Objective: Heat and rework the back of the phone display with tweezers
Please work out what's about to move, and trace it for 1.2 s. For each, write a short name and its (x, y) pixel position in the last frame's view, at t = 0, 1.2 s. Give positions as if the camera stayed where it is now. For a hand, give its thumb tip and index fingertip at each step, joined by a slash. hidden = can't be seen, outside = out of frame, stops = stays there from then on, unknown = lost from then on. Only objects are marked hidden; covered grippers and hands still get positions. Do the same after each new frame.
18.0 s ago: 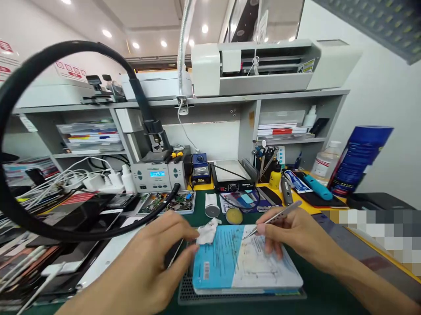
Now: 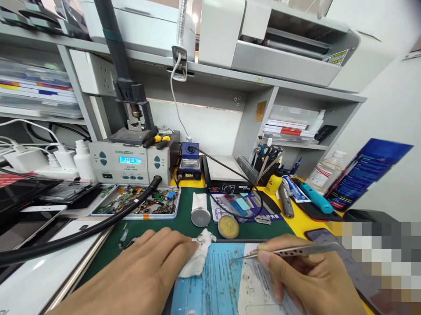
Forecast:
left hand: outside/(204, 250) (188, 297)/(203, 250)
right hand: (256, 248)/(254, 258) (256, 242)/(255, 249)

